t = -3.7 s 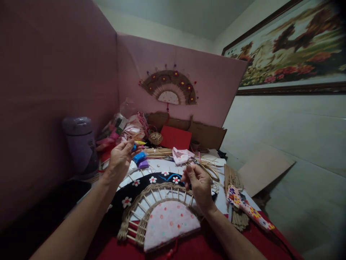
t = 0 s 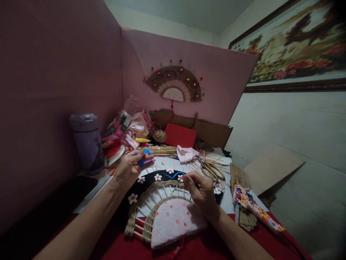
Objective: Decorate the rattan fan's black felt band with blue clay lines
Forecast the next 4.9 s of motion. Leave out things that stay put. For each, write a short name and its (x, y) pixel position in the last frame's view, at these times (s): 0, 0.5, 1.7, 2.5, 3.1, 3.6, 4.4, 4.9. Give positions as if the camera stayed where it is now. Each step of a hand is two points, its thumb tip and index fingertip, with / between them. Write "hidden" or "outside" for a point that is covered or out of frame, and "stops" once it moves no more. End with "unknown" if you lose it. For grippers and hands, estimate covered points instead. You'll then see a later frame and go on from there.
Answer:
left hand: (145, 153)/(144, 154) (135, 141)/(130, 162) (144, 146)/(138, 166) (144, 147)/(137, 166) (145, 147)/(137, 166) (149, 149)/(147, 161) (156, 154)/(154, 160) (156, 154)/(152, 162)
right hand: (185, 177)/(185, 186) (185, 178)/(184, 185) (176, 179)/(171, 171) (173, 184)/(168, 173) (173, 183)/(168, 174) (181, 177)/(175, 167) (180, 176)/(173, 170) (196, 166)/(187, 162)

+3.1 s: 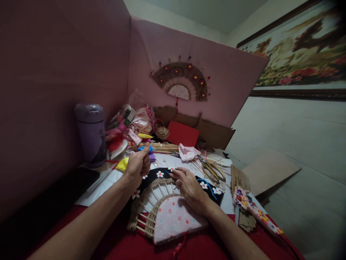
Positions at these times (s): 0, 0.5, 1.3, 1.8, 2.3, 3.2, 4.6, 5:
left hand: (151, 142)/(142, 161) (155, 145)/(152, 156) (162, 150)/(158, 157) (162, 151)/(157, 158) (161, 149)/(164, 151) (160, 148)/(162, 157) (162, 149)/(163, 158) (162, 150)/(163, 158)
right hand: (177, 181)/(171, 171) (186, 175)/(178, 164) (184, 174)/(176, 168) (201, 165)/(191, 161) (204, 163)/(193, 162) (193, 164)/(185, 163) (190, 164)/(185, 166) (191, 163)/(187, 171)

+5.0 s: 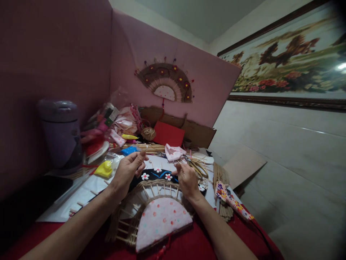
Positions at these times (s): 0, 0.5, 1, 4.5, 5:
small piece of blue clay: hidden (147, 163) hidden hidden (160, 148)
left hand: (147, 151)/(147, 160) (157, 165)/(152, 164) (138, 145)/(137, 165) (161, 134)/(168, 126) (167, 153)/(168, 145)
right hand: (177, 163)/(173, 172) (181, 165)/(174, 161) (181, 165)/(172, 164) (151, 128)/(154, 119) (178, 122)/(173, 124)

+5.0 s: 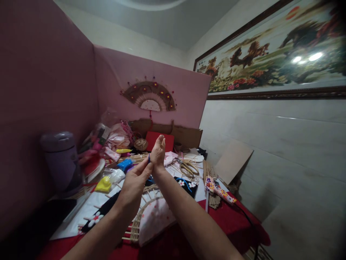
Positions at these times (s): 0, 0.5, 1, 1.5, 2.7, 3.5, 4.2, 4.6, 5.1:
small piece of blue clay: (149, 158) (145, 164) (151, 170) (157, 161) (153, 166) (151, 168) (147, 176) (145, 183) (146, 185)
left hand: (153, 161)/(154, 155) (151, 148)/(150, 147) (146, 142)/(150, 143) (158, 180)/(158, 181) (157, 166)/(156, 161) (154, 167)/(153, 174) (153, 171)/(152, 176) (153, 171)/(154, 178) (154, 172)/(155, 175)
right hand: (161, 134)/(159, 134) (159, 147)/(143, 149) (151, 149)/(145, 159) (164, 141)/(156, 148) (152, 160)/(149, 162) (155, 163)/(154, 164) (152, 169)/(151, 166) (151, 171)/(149, 168) (155, 170)/(152, 166)

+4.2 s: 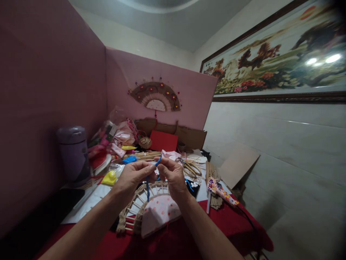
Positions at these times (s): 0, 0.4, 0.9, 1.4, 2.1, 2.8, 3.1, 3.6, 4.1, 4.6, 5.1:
small piece of blue clay: (151, 170) (149, 177) (150, 179) (153, 176) (149, 179) (151, 164) (152, 165) (152, 166) (154, 168) (155, 171) (154, 174)
left hand: (157, 166)/(156, 171) (158, 166)/(158, 174) (159, 167)/(159, 170) (161, 168)/(161, 173) (159, 167)/(160, 174) (153, 161)/(154, 168) (154, 163)/(152, 171) (153, 164)/(154, 172) (154, 168)/(152, 177) (155, 170)/(154, 176) (154, 168)/(157, 175)
right hand: (157, 164)/(155, 162) (156, 166)/(154, 163) (160, 165)/(156, 161) (161, 165)/(160, 161) (163, 162)/(161, 164) (156, 159)/(156, 160) (154, 162)/(154, 162) (156, 163)/(155, 160) (162, 160)/(160, 162) (165, 160)/(161, 165) (164, 161)/(161, 166)

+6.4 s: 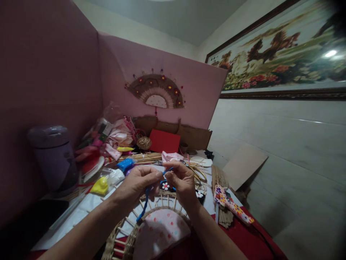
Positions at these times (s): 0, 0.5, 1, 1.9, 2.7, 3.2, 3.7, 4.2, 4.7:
small piece of blue clay: (150, 188) (149, 190) (149, 189) (149, 190) (154, 183) (162, 180) (161, 183) (159, 185) (157, 187)
left hand: (164, 172)/(160, 183) (165, 171)/(162, 183) (163, 167)/(160, 180) (164, 171)/(160, 187) (162, 165)/(162, 172) (162, 175)/(166, 182) (162, 186)/(161, 194) (161, 188)/(159, 195) (161, 190)/(157, 194)
right hand: (166, 172)/(164, 169) (165, 173)/(165, 173) (163, 178)/(158, 158) (165, 170)/(158, 165) (164, 172)/(161, 164) (171, 158)/(167, 159) stops

